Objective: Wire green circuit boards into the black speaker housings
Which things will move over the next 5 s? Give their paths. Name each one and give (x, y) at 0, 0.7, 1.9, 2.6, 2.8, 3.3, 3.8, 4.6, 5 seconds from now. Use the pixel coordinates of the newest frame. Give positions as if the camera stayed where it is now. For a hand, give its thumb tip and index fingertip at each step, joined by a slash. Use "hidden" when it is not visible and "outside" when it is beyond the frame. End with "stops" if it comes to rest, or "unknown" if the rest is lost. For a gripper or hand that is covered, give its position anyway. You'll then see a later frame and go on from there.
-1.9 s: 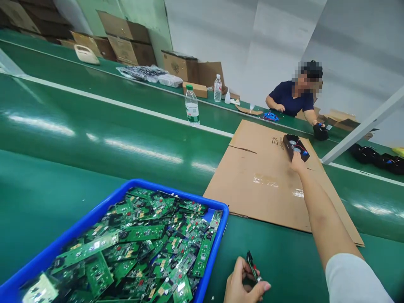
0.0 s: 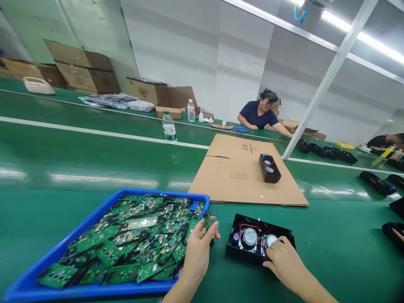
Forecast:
green circuit board: (208, 226) (219, 231) (221, 237) (226, 240) (231, 240) (235, 253) (246, 258) (256, 237) (258, 236)
left hand: (217, 220)/(212, 222) (219, 229)/(222, 224) (224, 233)/(232, 235) (238, 248)/(236, 254) (233, 241)/(240, 249) (240, 253)/(244, 250) (252, 254)/(250, 251) (263, 240)/(261, 239) (262, 240)/(264, 247)
right hand: (265, 261)/(268, 260) (239, 218)/(236, 212) (234, 235)/(226, 239) (233, 246)/(226, 242) (238, 241)/(231, 239) (244, 244)/(238, 245) (258, 224)/(257, 228) (268, 242)/(264, 247) (266, 242)/(262, 249)

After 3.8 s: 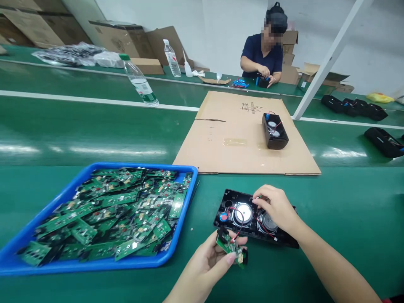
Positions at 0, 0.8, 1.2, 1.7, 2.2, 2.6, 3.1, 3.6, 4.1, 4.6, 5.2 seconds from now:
green circuit board: (231, 247) (249, 218) (252, 217) (254, 219) (247, 211) (248, 209) (246, 205) (252, 228) (245, 224) (244, 213) (245, 214)
left hand: (238, 248)/(240, 235) (258, 223)/(256, 219) (257, 222)/(258, 231) (253, 224)/(260, 230) (253, 217)/(253, 216) (254, 215)/(253, 213) (253, 209)/(253, 207) (246, 233)/(254, 224) (242, 228)/(246, 221) (248, 216)/(250, 214) (248, 218)/(254, 219)
right hand: (254, 201)/(253, 206) (265, 223)/(259, 229) (261, 225)/(257, 230) (259, 221)/(259, 220) (275, 244)/(270, 247) (280, 236)/(271, 244) (260, 225)/(257, 221) (263, 223)/(258, 225) (256, 203)/(256, 206) (258, 212)/(251, 214) (256, 216)/(254, 223)

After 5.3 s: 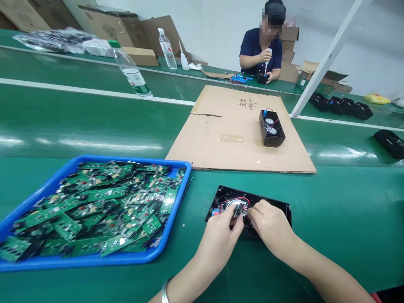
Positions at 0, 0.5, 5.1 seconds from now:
green circuit board: (239, 210) (239, 211) (370, 206)
black speaker housing: (271, 127) (271, 127) (248, 226)
right hand: (250, 212)/(249, 221) (249, 209)/(245, 208) (260, 244)/(264, 234)

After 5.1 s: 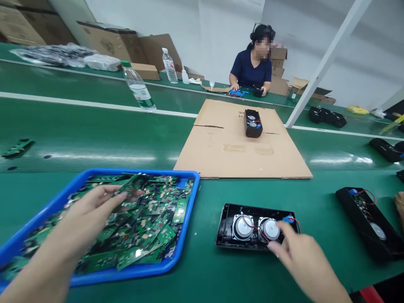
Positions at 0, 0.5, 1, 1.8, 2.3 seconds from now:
black speaker housing: (257, 229) (257, 238) (260, 228) (242, 233) (242, 233)
green circuit board: hidden (219, 226) (203, 237) (173, 257) (184, 260)
right hand: (271, 244)/(272, 236) (270, 238)/(263, 233) (264, 209)/(249, 213) (195, 242)/(191, 251) (197, 253)/(196, 261)

